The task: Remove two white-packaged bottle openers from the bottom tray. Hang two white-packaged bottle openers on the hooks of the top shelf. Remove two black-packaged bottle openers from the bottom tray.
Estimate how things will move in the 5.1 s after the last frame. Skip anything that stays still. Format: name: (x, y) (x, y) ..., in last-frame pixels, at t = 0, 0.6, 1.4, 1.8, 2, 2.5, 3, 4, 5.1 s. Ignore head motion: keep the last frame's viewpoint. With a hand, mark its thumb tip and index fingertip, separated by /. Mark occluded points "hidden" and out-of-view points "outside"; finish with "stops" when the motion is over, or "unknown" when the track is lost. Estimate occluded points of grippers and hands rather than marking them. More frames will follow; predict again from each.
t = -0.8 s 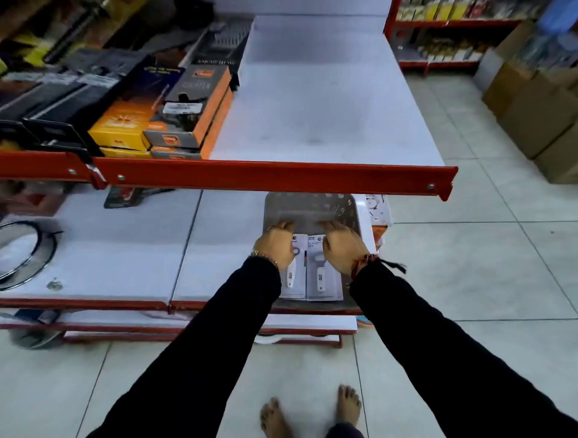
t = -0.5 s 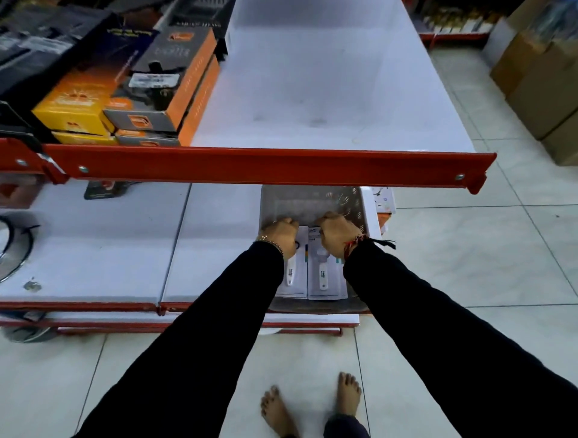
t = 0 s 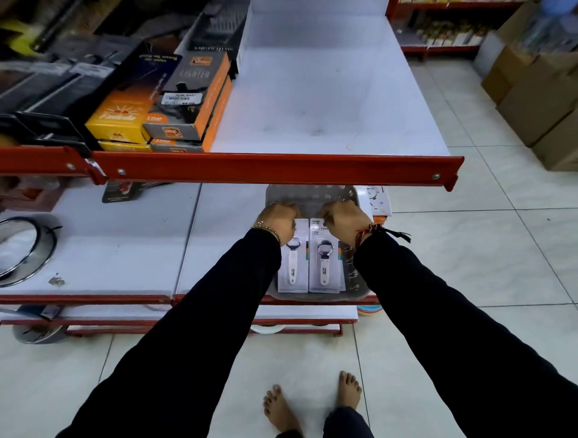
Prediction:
white-handled bottle opener pack: (294, 256) (294, 270) (230, 50) (258, 102) (262, 119) stops
white-handled bottle opener pack: (325, 256) (343, 267) (344, 55) (315, 110) (313, 123) (317, 127) stops
black-handled bottle opener pack: hidden (300, 263) (300, 263) (300, 263) (300, 263) (300, 263) (300, 263) (300, 263) (325, 280)
black-handled bottle opener pack: hidden (328, 264) (328, 264) (328, 264) (328, 264) (328, 264) (328, 264) (329, 262) (395, 270)
left hand: (290, 221)/(294, 216) (278, 223)/(295, 221) outside (249, 45)/(265, 48) (260, 72)/(271, 73) (265, 68)/(277, 55) (315, 198)/(319, 189) (298, 238)/(300, 227) (314, 211)/(327, 203)
right hand: (331, 219)/(323, 221) (356, 218)/(340, 220) outside (328, 44)/(311, 55) (322, 69)/(306, 79) (343, 65)/(321, 65) (372, 196)/(352, 196) (328, 236)/(328, 224) (426, 199)/(405, 197)

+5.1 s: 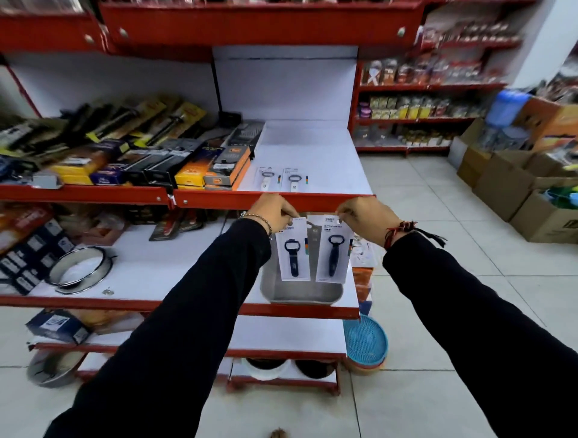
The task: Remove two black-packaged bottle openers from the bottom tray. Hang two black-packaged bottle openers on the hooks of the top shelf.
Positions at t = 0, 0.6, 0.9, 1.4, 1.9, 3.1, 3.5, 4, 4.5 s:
black-handled bottle opener pack: (293, 251) (320, 142) (319, 158) (318, 182) stops
black-handled bottle opener pack: (334, 250) (360, 145) (356, 162) (349, 185) stops
left hand: (287, 215)/(296, 213) (314, 105)/(322, 103) (318, 128)/(325, 128) (319, 153)/(322, 158) (300, 149)/(305, 152) (262, 184)/(269, 178) (297, 175)/(306, 166) (318, 193)/(322, 180) (319, 191)/(322, 182)
right hand: (345, 209)/(338, 211) (373, 97)/(366, 105) (364, 124)/(361, 133) (346, 155)/(345, 156) (334, 149)/(336, 153) (291, 184)/(288, 177) (344, 168)/(335, 164) (356, 187)/(348, 178) (350, 187)/(346, 178)

